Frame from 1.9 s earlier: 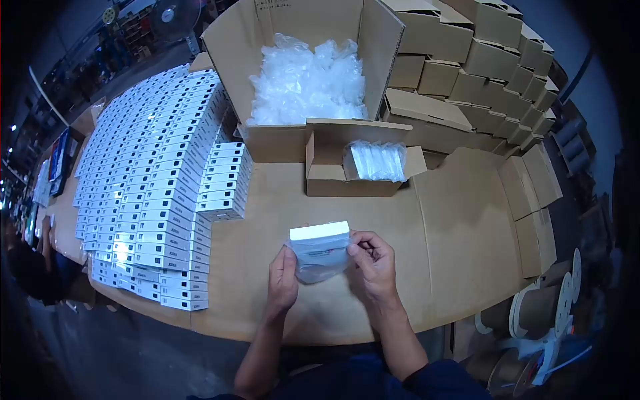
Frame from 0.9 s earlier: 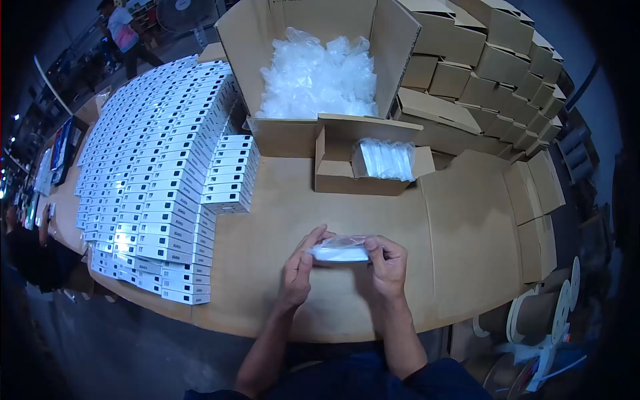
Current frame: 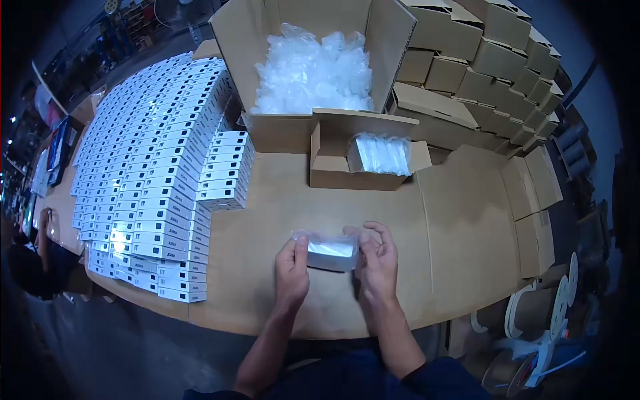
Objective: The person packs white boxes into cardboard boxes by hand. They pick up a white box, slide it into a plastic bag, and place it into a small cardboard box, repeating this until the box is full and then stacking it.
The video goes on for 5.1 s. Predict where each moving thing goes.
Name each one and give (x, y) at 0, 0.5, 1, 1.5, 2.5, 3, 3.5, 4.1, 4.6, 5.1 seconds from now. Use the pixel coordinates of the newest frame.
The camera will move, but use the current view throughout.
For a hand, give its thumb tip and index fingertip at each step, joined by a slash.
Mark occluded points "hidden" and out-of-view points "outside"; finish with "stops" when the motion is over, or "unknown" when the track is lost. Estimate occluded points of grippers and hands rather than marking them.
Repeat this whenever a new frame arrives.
small white box: (330, 254) (327, 253) (325, 254) (331, 253) (353, 142) (353, 149) stops
clear plastic bag: (329, 250) (325, 249) (321, 251) (328, 252) (352, 139) (354, 146) (351, 150) stops
small white box: (218, 198) (218, 198) (218, 198) (218, 198) (218, 198) (218, 198) (218, 198) (217, 201) (244, 221) (351, 71)
left hand: (300, 237)/(317, 240) (301, 237)/(315, 241) (292, 234)/(309, 240) (326, 263)/(326, 246) (315, 203)/(319, 168) (306, 207)/(316, 168) (299, 212)/(295, 171) (231, 228)/(214, 200) (251, 246)/(248, 233) (288, 80)/(295, 69)
right hand: (364, 234)/(358, 227) (346, 241)/(345, 230) (332, 263)/(333, 243) (338, 263)/(339, 242) (365, 163)/(371, 162) (356, 161)/(364, 158) (351, 173)/(360, 153) (251, 204)/(229, 174) (268, 235)/(258, 208) (348, 79)/(337, 76)

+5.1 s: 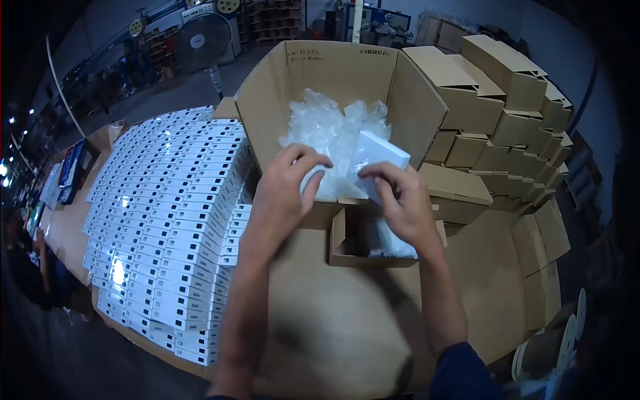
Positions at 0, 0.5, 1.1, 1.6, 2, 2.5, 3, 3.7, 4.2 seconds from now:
small white box: (379, 165) (365, 125) (378, 103) (393, 156) (372, 300) (381, 327) (376, 340) (387, 335) (420, 317)
clear plastic bag: hidden (336, 119) (341, 96) (331, 186) (333, 318) (348, 354) (363, 361) (346, 337) (359, 344)
left hand: (318, 178)/(325, 166) (333, 118)/(332, 115) (327, 72)/(317, 79) (300, 184)/(297, 179) (284, 318)/(283, 310) (324, 344)/(318, 335) (357, 352)/(359, 347) (356, 362)/(338, 326) (357, 361)/(341, 332)
right hand: (378, 179)/(367, 175) (348, 139)/(359, 125) (368, 94)/(365, 108) (399, 158)/(382, 164) (358, 327)/(360, 320) (370, 353)/(377, 346) (369, 356)/(374, 350) (372, 358)/(378, 351) (429, 334)/(457, 313)

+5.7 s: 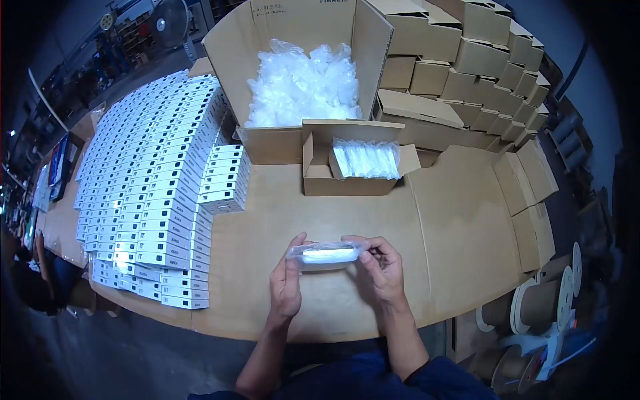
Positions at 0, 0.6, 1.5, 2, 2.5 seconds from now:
small white box: (329, 257) (327, 266) (338, 264) (334, 262) (337, 174)
clear plastic bag: (326, 254) (326, 264) (328, 261) (331, 262) (333, 171)
left hand: (291, 258)/(301, 236) (309, 259)/(322, 258) (312, 263)/(307, 237) (323, 270)/(326, 255) (303, 214)/(297, 176)
right hand: (355, 260)/(357, 242) (340, 265)/(338, 262) (344, 269)/(342, 253) (348, 271)/(349, 251) (356, 191)/(364, 183)

